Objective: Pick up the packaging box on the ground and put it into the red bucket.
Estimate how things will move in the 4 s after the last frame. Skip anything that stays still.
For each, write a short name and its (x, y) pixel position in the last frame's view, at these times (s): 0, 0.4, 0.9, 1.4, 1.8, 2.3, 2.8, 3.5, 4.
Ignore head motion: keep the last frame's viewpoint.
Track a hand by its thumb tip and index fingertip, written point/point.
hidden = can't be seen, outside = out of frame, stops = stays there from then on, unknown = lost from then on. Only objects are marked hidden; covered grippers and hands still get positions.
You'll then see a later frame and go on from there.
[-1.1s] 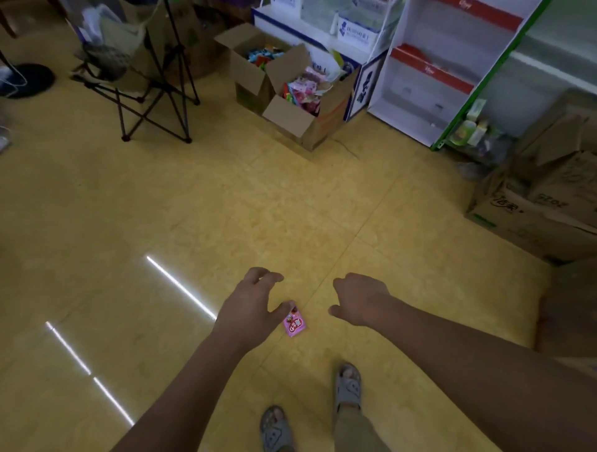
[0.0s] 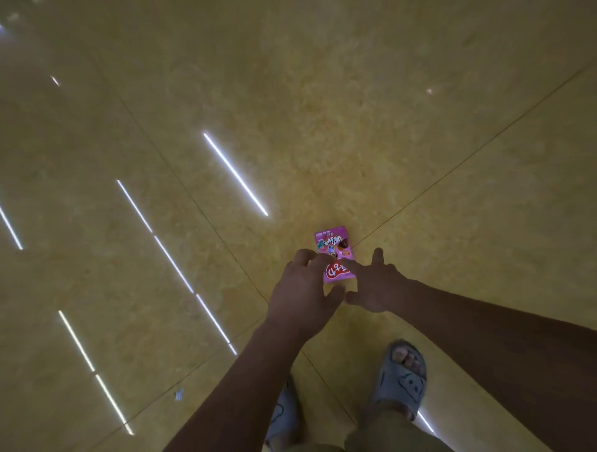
pink snack box: (335, 253) (334, 254) (328, 258) (321, 267) (263, 237) hidden hidden hidden hidden
left hand: (342, 287)/(335, 257) (330, 284)/(328, 262) (317, 282)/(314, 262) (319, 303)/(301, 249) (291, 323)/(240, 189) unknown
right hand: (339, 295)/(343, 253) (321, 286)/(320, 255) (315, 286)/(315, 260) (314, 310)/(300, 273) (278, 333)/(201, 284) unknown

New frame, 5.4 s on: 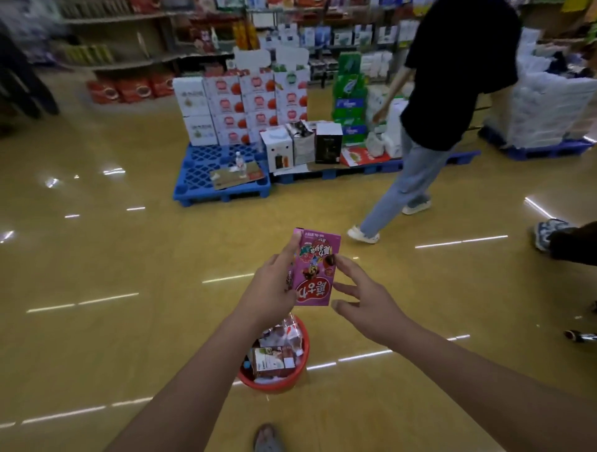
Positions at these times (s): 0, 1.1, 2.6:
pink snack box: (313, 267) (239, 254) (269, 322)
left hand: (297, 287)/(297, 227) (237, 268)/(226, 233) (265, 334)/(265, 310)
right hand: (331, 301)/(333, 250) (249, 266)/(248, 244) (267, 334)/(265, 331)

